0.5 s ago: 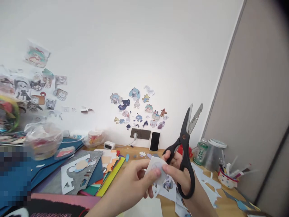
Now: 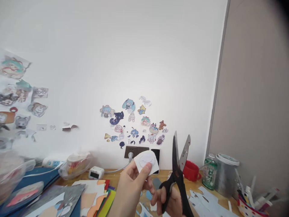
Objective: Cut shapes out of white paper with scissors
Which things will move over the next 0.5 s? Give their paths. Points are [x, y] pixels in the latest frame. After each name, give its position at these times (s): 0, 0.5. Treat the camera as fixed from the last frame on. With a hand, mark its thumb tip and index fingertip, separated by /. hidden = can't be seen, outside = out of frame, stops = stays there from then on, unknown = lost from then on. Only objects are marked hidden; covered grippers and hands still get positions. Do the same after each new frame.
large black-handled scissors: [177, 175] [219, 176]
small white paper piece with pencil drawing: [146, 162] [170, 190]
left hand: [152, 161]/[151, 166] [185, 202]/[183, 186]
right hand: [172, 183]/[163, 203] [183, 189]/[184, 188]

